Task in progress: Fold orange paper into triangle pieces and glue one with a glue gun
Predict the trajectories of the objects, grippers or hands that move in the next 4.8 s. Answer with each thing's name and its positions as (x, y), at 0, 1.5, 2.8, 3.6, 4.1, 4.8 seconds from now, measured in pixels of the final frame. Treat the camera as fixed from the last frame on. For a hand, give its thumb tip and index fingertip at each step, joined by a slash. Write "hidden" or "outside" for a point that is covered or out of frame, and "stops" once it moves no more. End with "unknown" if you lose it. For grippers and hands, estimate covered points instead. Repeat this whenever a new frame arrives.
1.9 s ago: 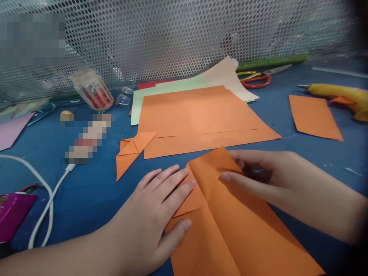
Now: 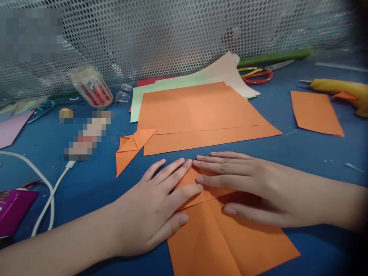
orange origami paper sheet: (219, 225) (218, 223) (207, 229) (205, 226) stops
left hand: (184, 211)/(199, 189) (190, 213)/(207, 191) (171, 193)/(194, 182) (171, 195)/(194, 182) (174, 193)/(196, 176) (177, 192)/(196, 177)

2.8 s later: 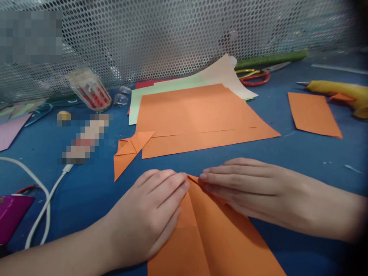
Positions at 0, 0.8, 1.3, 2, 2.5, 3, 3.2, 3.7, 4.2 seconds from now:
orange origami paper sheet: (206, 238) (203, 234) (203, 237) (203, 236) (203, 242) (202, 244) (202, 244) (203, 244) (227, 222)
left hand: (169, 199)/(192, 188) (169, 201)/(192, 186) (172, 198)/(195, 181) (175, 198)/(194, 182) (196, 232)/(194, 184) (194, 232)/(194, 187) (192, 230)/(190, 187) (201, 250)/(192, 185) (210, 257)/(189, 184)
right hand: (229, 198)/(202, 197) (227, 194)/(204, 195) (228, 192)/(201, 191) (229, 196)/(202, 194) (216, 188)/(223, 189) (224, 204)/(189, 202) (213, 211)/(195, 217) (216, 237)/(198, 223) (215, 250)/(233, 218)

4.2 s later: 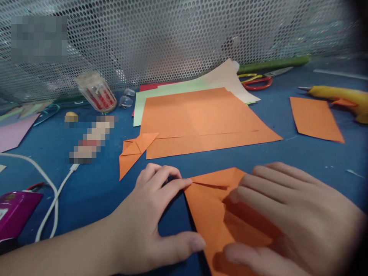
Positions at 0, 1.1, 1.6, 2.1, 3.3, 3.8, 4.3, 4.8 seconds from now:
orange origami paper sheet: (230, 219) (218, 171) (199, 166) (197, 165) (196, 161) stops
left hand: (214, 248)/(193, 183) (178, 199)/(184, 197) (174, 205)/(193, 198) (174, 208)/(197, 203) (181, 209)/(203, 202) (182, 215)/(205, 203) (201, 243)/(204, 200) (201, 245)/(203, 200)
right hand: (218, 244)/(235, 216) (235, 200)/(204, 200) (243, 176)/(230, 188) (230, 193)/(220, 199) (214, 177)/(233, 186) (216, 173)/(231, 182) (224, 185)/(206, 193) (257, 177)/(236, 189)

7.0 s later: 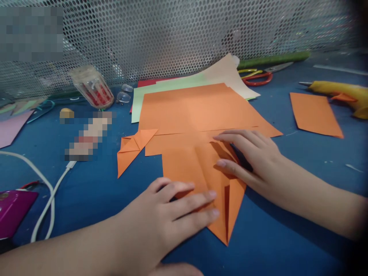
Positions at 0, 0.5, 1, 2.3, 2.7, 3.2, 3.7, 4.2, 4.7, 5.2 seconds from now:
orange origami paper sheet: (204, 176) (205, 211) (205, 212) (201, 209) (201, 209) (201, 209) (203, 208) (211, 222) (206, 215) (206, 217)
left hand: outside/(221, 215) outside/(234, 271) outside (206, 267)/(236, 260) (211, 268)/(227, 252) (216, 273)/(255, 275) outside (217, 257)/(219, 252) (206, 262)/(186, 194) (211, 261)/(189, 189)
right hand: (219, 160)/(213, 142) (213, 178)/(201, 162) (214, 179)/(201, 151) (216, 175)/(200, 152) (216, 174)/(198, 155) (213, 179)/(202, 144) (214, 181)/(210, 136) (217, 194)/(197, 196) (213, 170)/(218, 171) (222, 193)/(199, 200)

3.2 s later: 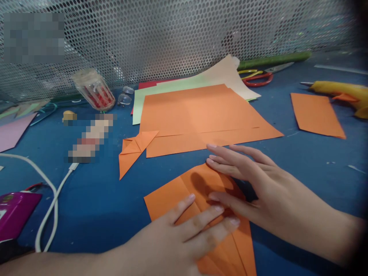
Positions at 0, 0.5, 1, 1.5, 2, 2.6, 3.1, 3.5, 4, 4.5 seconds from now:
orange origami paper sheet: (202, 211) (205, 210) (213, 225) (208, 217) (208, 219) (208, 221) (208, 221) (207, 220) (207, 220) (209, 222)
left hand: (219, 275)/outside outside (220, 259)/(221, 254) (208, 264)/(188, 196) (213, 263)/(191, 191) (210, 259)/(196, 192) (208, 262)/(199, 194) (217, 263)/(192, 198) (213, 263)/(196, 194) (219, 270)/(197, 192)
right hand: (214, 181)/(203, 147) (215, 183)/(211, 139) (219, 196)/(199, 199) (215, 172)/(219, 174) (223, 196)/(201, 202) (225, 202)/(204, 208) (226, 211)/(207, 208) (225, 210)/(206, 209) (226, 208)/(206, 208) (223, 212)/(206, 212)

